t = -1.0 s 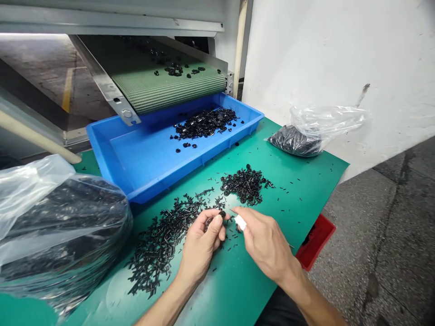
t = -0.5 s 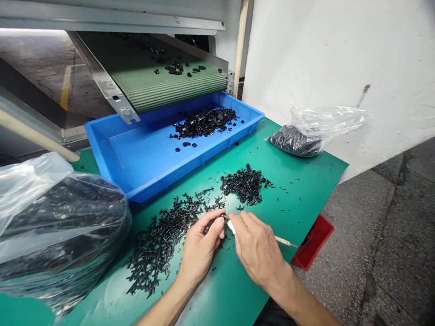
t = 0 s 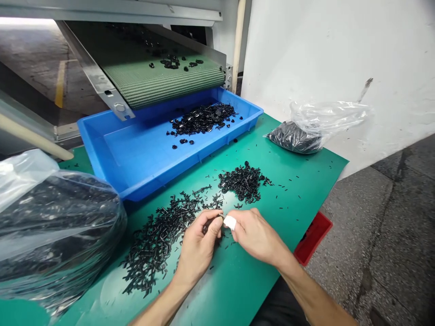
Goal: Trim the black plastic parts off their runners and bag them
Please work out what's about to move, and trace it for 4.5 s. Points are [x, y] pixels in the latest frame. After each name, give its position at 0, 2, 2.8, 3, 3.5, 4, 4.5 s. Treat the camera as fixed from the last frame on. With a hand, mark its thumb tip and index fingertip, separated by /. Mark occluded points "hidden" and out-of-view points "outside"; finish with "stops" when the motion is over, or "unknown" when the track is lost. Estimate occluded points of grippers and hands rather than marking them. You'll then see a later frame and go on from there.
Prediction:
slim trimming knife: [250, 228] [294, 223] [300, 199] [300, 198] [305, 215] [279, 259] [271, 263]
small round black plastic part: hidden hidden [264, 152] [261, 166] [249, 223] [239, 241] [239, 245]
right hand: [238, 222]/[233, 233] [283, 209]/[269, 195] [290, 185]/[280, 177] [289, 185]/[281, 178] [294, 204]/[278, 193] [272, 258]/[247, 241] [262, 259]/[242, 244]

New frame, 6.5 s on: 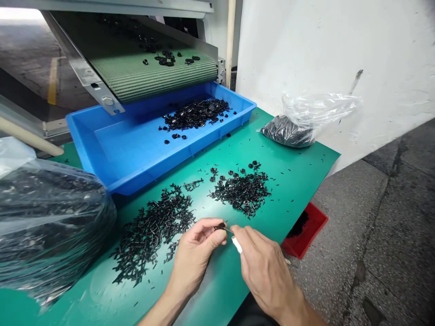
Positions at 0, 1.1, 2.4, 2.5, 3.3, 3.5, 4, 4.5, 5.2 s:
slim trimming knife: [257, 244] [270, 220] [247, 239] [247, 236] [256, 244] [253, 244] [252, 246] [269, 221] [251, 228]
left hand: [225, 230]/[223, 223] [216, 220]/[221, 222] [214, 218]/[224, 217] [222, 225]/[226, 220] [219, 222]/[219, 215] [219, 221]/[216, 217] [220, 225]/[218, 220] [221, 222]/[220, 218] [221, 219]/[225, 218]
right hand: [244, 241]/[230, 235] [254, 210]/[247, 212] [240, 224]/[228, 222] [237, 229]/[222, 226] [250, 241]/[229, 233] [247, 242]/[227, 232] [237, 235]/[226, 222] [258, 214]/[246, 214] [239, 221]/[222, 224]

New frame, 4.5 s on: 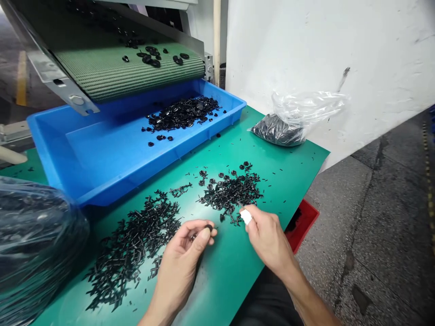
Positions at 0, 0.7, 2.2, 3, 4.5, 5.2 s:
slim trimming knife: [262, 226] [242, 236] [241, 236] [245, 252] [246, 245] [244, 236]
left hand: [210, 231]/[210, 227] [209, 229]/[215, 227] [213, 234]/[217, 226] [206, 233]/[209, 226] [208, 230]/[211, 231] [208, 233]/[209, 241]
right hand: [250, 219]/[238, 220] [230, 230]/[211, 235] [230, 234]/[218, 234] [237, 247]/[215, 234] [227, 241]/[214, 233] [234, 234]/[223, 242]

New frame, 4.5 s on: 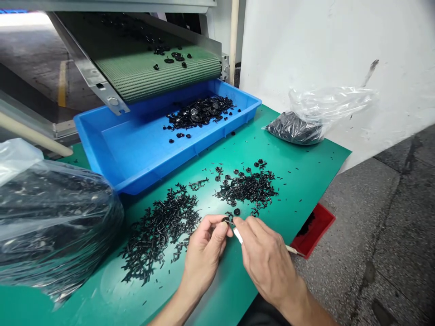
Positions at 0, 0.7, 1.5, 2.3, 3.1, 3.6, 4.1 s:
slim trimming knife: [262, 237] [259, 230] [249, 245] [254, 231] [270, 224] [256, 224] [257, 232]
small round black plastic part: [226, 221] [226, 225] [219, 223] [215, 220] hidden hidden hidden
small round black plastic part: [237, 212] [237, 212] [237, 212] hidden [238, 212] [228, 219] [223, 219]
left hand: [226, 221]/[228, 223] [225, 224]/[226, 231] [221, 223]/[219, 226] [220, 218]/[219, 219] [207, 213]/[219, 218] [226, 222]/[227, 215] [218, 217]/[226, 212]
right hand: [244, 232]/[231, 224] [250, 227]/[239, 234] [238, 233]/[228, 239] [244, 219]/[238, 230] [253, 213]/[242, 212] [235, 225]/[234, 225] [249, 228]/[228, 224]

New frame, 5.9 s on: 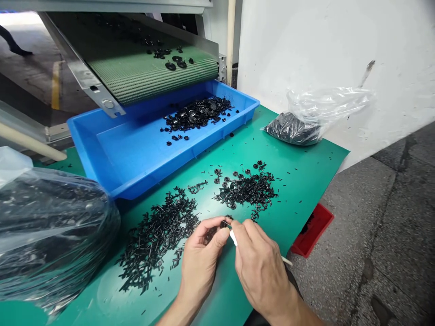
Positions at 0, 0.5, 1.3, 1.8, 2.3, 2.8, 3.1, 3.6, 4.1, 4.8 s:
slim trimming knife: [258, 244] [271, 229] [266, 236] [264, 242] [259, 210] [253, 219] [261, 235] [253, 239] [255, 238] [255, 198]
small round black plastic part: [224, 225] [219, 216] [224, 217] [226, 222] hidden hidden hidden hidden hidden hidden
small round black plastic part: hidden hidden hidden hidden [224, 197] [216, 218] [219, 216] [218, 215] [219, 218] hidden
left hand: [228, 227]/[225, 220] [219, 219]/[221, 212] [221, 218]/[224, 212] [228, 224]/[227, 221] [211, 217]/[217, 214] [214, 213]/[220, 216] [217, 215]/[220, 211] [217, 216]/[218, 214] [220, 220]/[218, 217] [210, 214]/[215, 219]
right hand: [239, 234]/[227, 231] [255, 214]/[244, 214] [252, 229]/[236, 213] [242, 234]/[231, 229] [233, 201]/[228, 203] [228, 217]/[216, 219] [241, 225]/[228, 217] [237, 231]/[222, 219] [233, 230]/[224, 235] [229, 194]/[226, 198]

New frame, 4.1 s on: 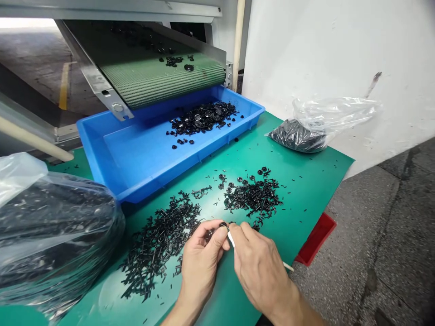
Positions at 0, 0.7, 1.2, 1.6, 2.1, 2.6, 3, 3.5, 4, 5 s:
slim trimming knife: [260, 247] [259, 205] [254, 205] [256, 225] [256, 233] [262, 251] [260, 248] [254, 251] [288, 231] [277, 240]
small round black plastic part: hidden hidden hidden [224, 222] [226, 227] [222, 220] [222, 222] [221, 223] [214, 221] hidden
left hand: [225, 228]/[223, 224] [215, 221]/[220, 226] [206, 217]/[215, 227] [218, 222]/[222, 218] [226, 226]/[224, 225] [222, 221]/[220, 218] [223, 224]/[223, 219] [223, 226]/[223, 220] [217, 219]/[216, 215] unknown
right hand: [238, 238]/[228, 243] [233, 200]/[230, 205] [232, 201]/[227, 207] [232, 229]/[227, 232] [240, 226]/[224, 226] [248, 241]/[233, 240] [238, 237]/[227, 237] [233, 236]/[224, 234] [272, 215]/[261, 215] [256, 223]/[245, 216]

